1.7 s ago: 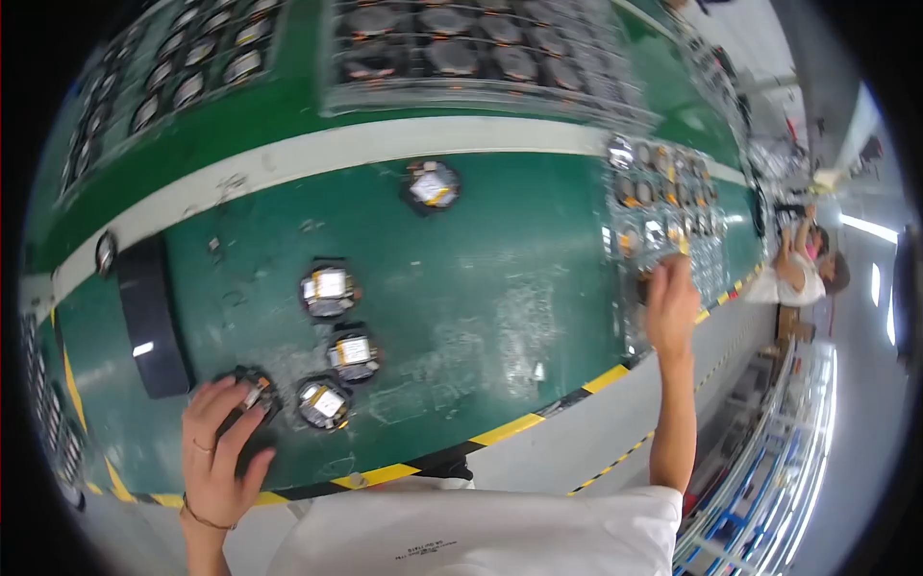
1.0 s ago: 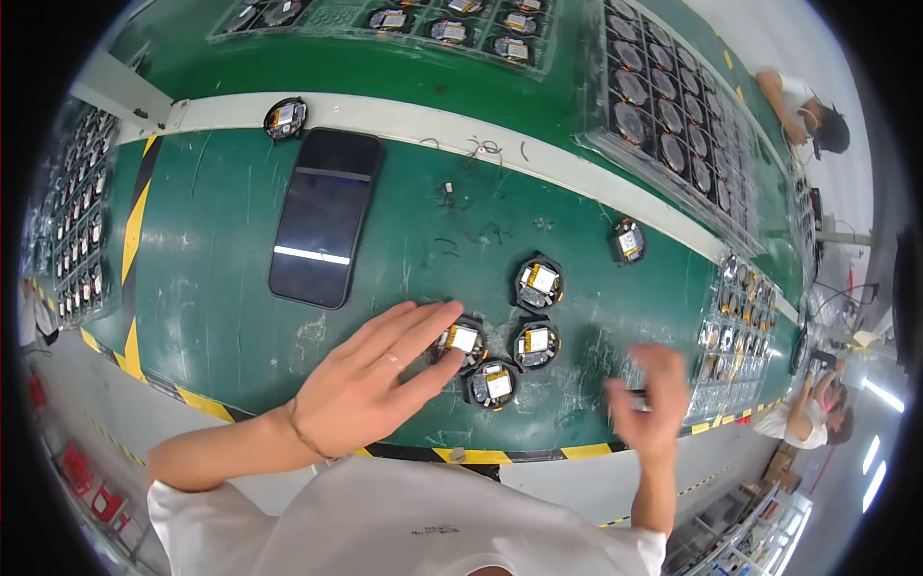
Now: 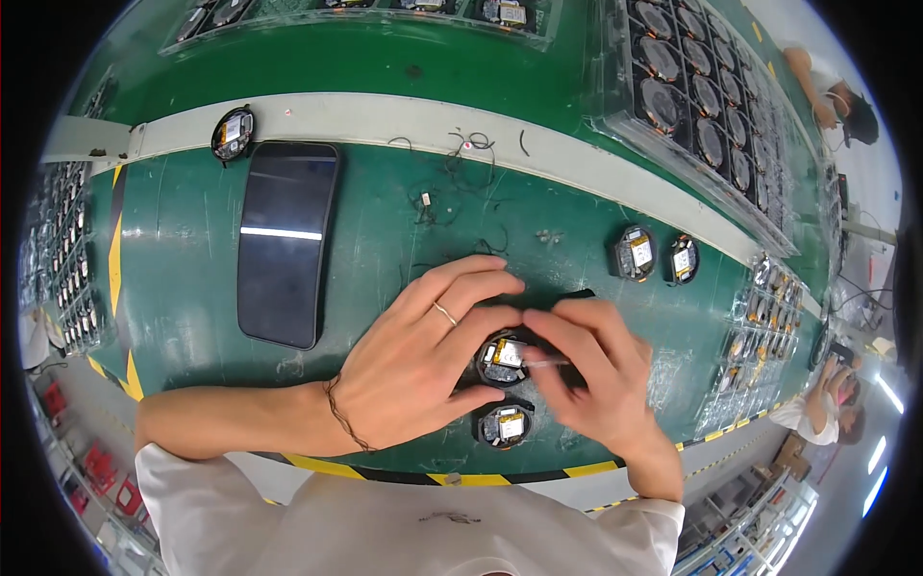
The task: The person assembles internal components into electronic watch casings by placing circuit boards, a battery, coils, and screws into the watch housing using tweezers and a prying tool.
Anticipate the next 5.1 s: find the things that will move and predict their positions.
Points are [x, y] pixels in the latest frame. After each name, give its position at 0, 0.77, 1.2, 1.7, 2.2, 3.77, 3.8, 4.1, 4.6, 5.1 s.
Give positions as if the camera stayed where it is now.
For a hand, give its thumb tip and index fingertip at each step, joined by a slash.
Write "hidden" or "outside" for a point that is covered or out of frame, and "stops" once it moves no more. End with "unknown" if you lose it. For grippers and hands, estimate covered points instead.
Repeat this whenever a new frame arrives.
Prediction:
round black watch casing with battery: [503, 359] [493, 360] [507, 377] [506, 385] [510, 376] hidden hidden [515, 381] [519, 385] [536, 373]
metal tweezers: [551, 363] [551, 398] [537, 442] [551, 474] [579, 514] hidden hidden hidden hidden hidden
left hand: [483, 395]/[522, 312] [479, 394]/[532, 298] [475, 403]/[526, 344] stops
right hand: [530, 351]/[533, 322] [521, 393]/[522, 378] [542, 404]/[525, 381] [523, 423]/[568, 446] [530, 473]/[580, 486] [740, 557]/[742, 520] [744, 556]/[745, 520] [758, 555]/[754, 529] [780, 560]/[765, 546] outside

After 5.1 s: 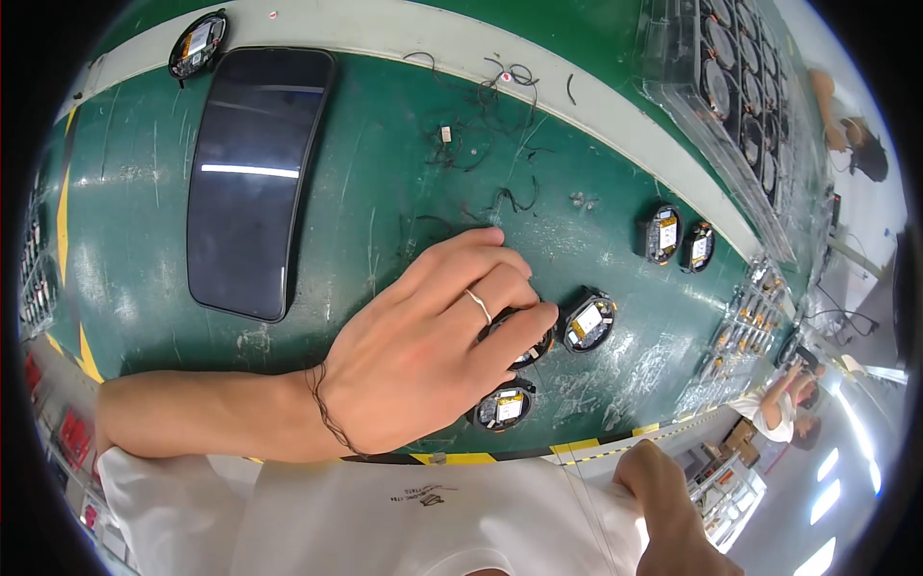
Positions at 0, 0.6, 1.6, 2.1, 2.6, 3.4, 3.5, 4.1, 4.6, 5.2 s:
round black watch casing with battery: [526, 341] hidden hidden hidden [487, 318] [487, 318] [487, 318] [487, 318] [511, 328] outside
left hand: [489, 370]/[545, 315] [509, 352]/[545, 310] [538, 330]/[544, 307] [539, 382]/[582, 310] [556, 376]/[568, 333] unknown

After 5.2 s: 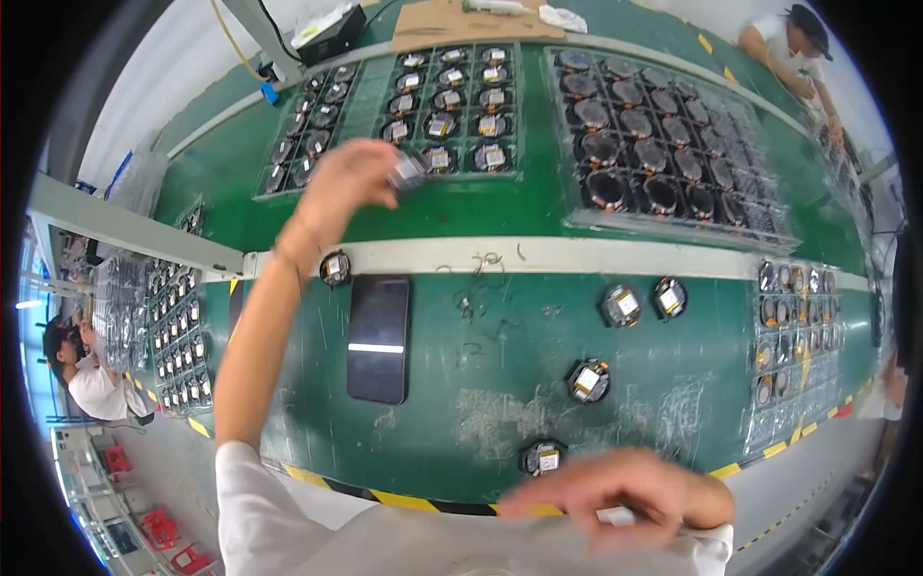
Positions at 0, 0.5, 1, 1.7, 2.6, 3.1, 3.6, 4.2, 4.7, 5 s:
round black watch casing with battery: [405, 170] [377, 69] hidden hidden hidden hidden hidden hidden hidden hidden
round black watch casing with battery: [588, 380] [588, 380] [589, 391] [565, 398] [565, 394] [564, 396] [562, 397] [552, 393] [550, 398] [535, 400]
round black watch casing with battery: [620, 305] [620, 305] [618, 304] [664, 330] stops
metal tweezers: [616, 516] hidden hidden [613, 366] [633, 343] [633, 343] [633, 343] [636, 358] [634, 339] [565, 426]
left hand: [391, 164]/[397, 157] [379, 59]/[374, 61] [606, 318]/[620, 268] [543, 431]/[580, 351] [538, 416]/[583, 356] [533, 418]/[581, 356] [540, 426]/[583, 365] [528, 426]/[565, 354] [524, 426]/[570, 360] [526, 422]/[553, 384]
right hand: [571, 540]/[534, 493] [699, 520]/[691, 489] [582, 406]/[593, 372] [618, 387]/[613, 351] [501, 548]/[492, 535] [494, 532]/[492, 521] [609, 466]/[615, 437] [628, 378]/[641, 355] [634, 354]/[638, 333] [574, 437]/[574, 412]

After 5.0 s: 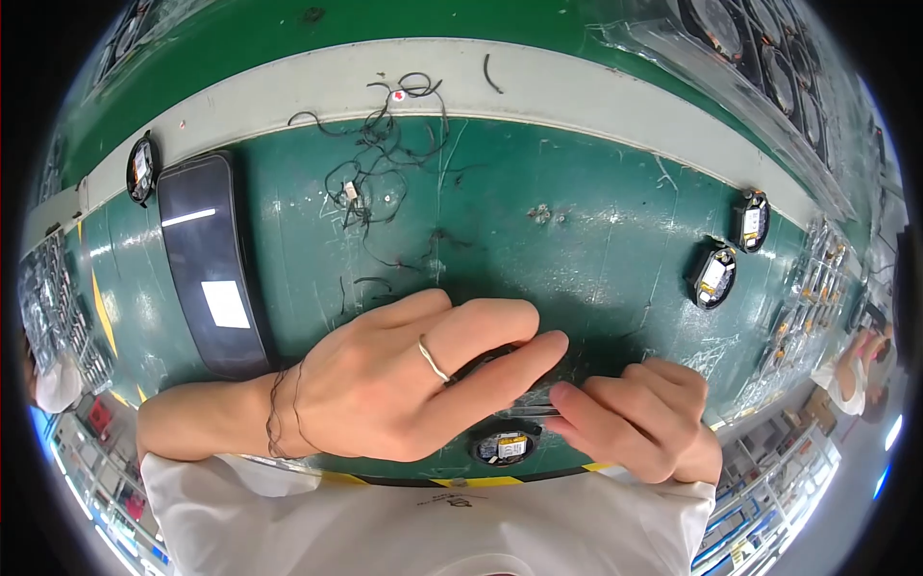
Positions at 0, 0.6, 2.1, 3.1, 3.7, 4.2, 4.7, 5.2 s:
round black watch casing with battery: [498, 367] hidden hidden [531, 367] [535, 369] [535, 365] stops
metal tweezers: [545, 412] hidden [546, 401] [544, 397] [546, 395] [565, 387] [543, 388] [541, 387]
left hand: [481, 386]/[531, 342] [500, 385]/[530, 351] [501, 382]/[531, 340] [479, 385]/[536, 334] [485, 378]/[538, 325] [486, 374]/[529, 328] [488, 379]/[527, 326] [492, 378]/[535, 325]
right hand: [553, 409]/[560, 387] [537, 396]/[561, 381] [581, 386]/[566, 378] [569, 380]/[569, 384] [575, 370]/[585, 381] [580, 372]/[561, 364] [543, 383]/[574, 377] [546, 372]/[578, 378]

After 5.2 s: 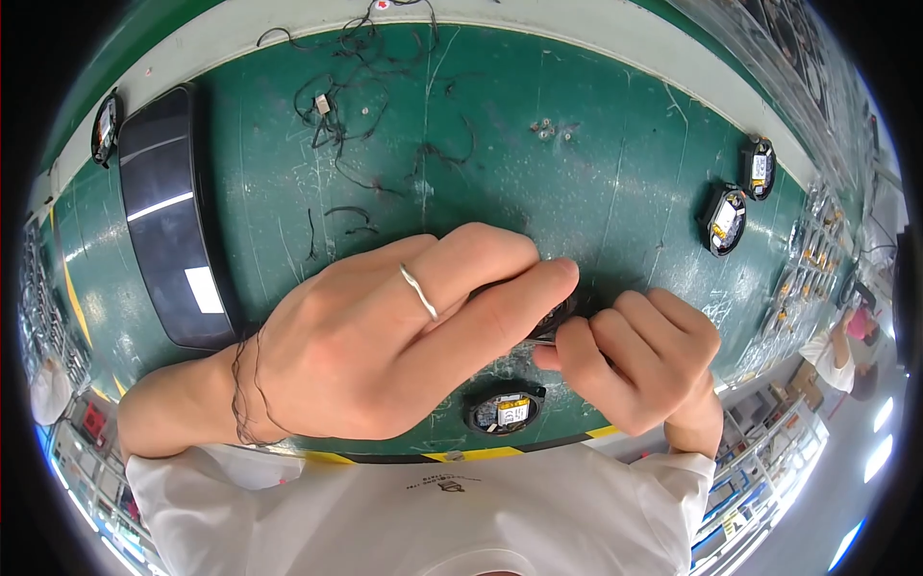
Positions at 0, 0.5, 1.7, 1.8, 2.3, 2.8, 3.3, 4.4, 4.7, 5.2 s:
round black watch casing with battery: [541, 311] [539, 309] [537, 317] [539, 318] [532, 334] [507, 333] [521, 322] [550, 302] [553, 300] [560, 296]
metal tweezers: [545, 343] [546, 342] [544, 353] [546, 355] [550, 364] [542, 385] [544, 432] [680, 534] [726, 562] hidden
thin black adhesive strip: hidden hidden hidden hidden hidden hidden hidden hidden [659, 434] [672, 409]
left hand: [488, 335]/[540, 266] [489, 328]/[543, 260] [480, 337]/[531, 270] [485, 339]/[533, 272] [473, 340]/[529, 277] [475, 335]/[532, 286] [472, 333]/[530, 282] [489, 324]/[560, 268] [500, 324]/[562, 262] [510, 322]/[564, 261]
right hand: [549, 327]/[585, 333] [537, 329]/[582, 328] [533, 344]/[582, 333] [534, 345]/[583, 336] [531, 356]/[583, 345] [525, 377]/[580, 363] [526, 427]/[582, 399] [632, 555]/[643, 474] outside/[695, 517] unknown

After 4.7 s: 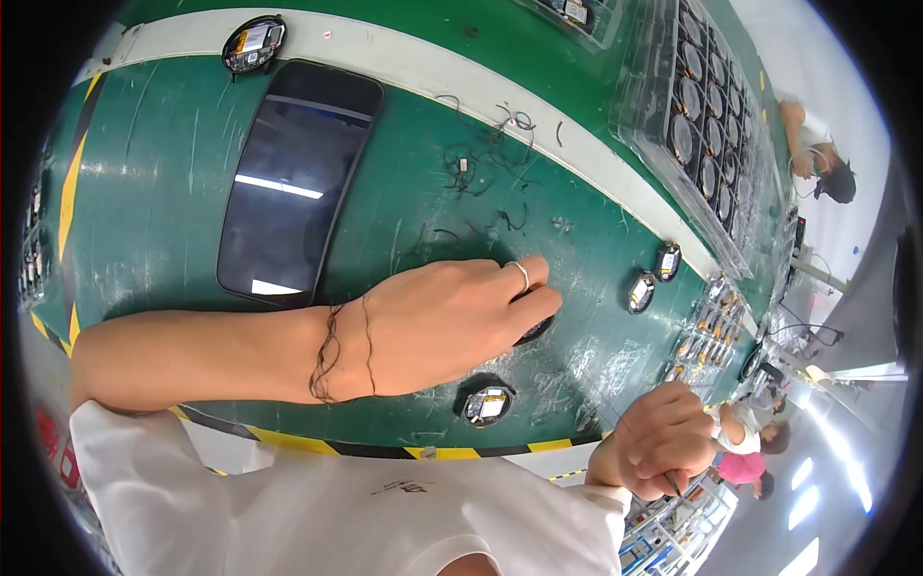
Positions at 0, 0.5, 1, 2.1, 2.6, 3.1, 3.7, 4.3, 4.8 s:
metal tweezers: [674, 482] [759, 507] [815, 524] hidden hidden hidden hidden [581, 301] [603, 281]
thin black adhesive strip: [606, 403] [613, 385] [645, 390] hidden hidden hidden hidden [580, 297] [564, 280]
left hand: [483, 344]/[542, 301] [490, 344]/[542, 302] [495, 341]/[536, 300] [503, 335]/[537, 304] [500, 327]/[532, 306] [501, 324]/[533, 305] [506, 359]/[565, 273] [544, 323]/[558, 299] [530, 302]/[533, 303]
right hand: [678, 502]/[639, 463] [761, 522]/[714, 493] [805, 533]/[771, 519] unknown

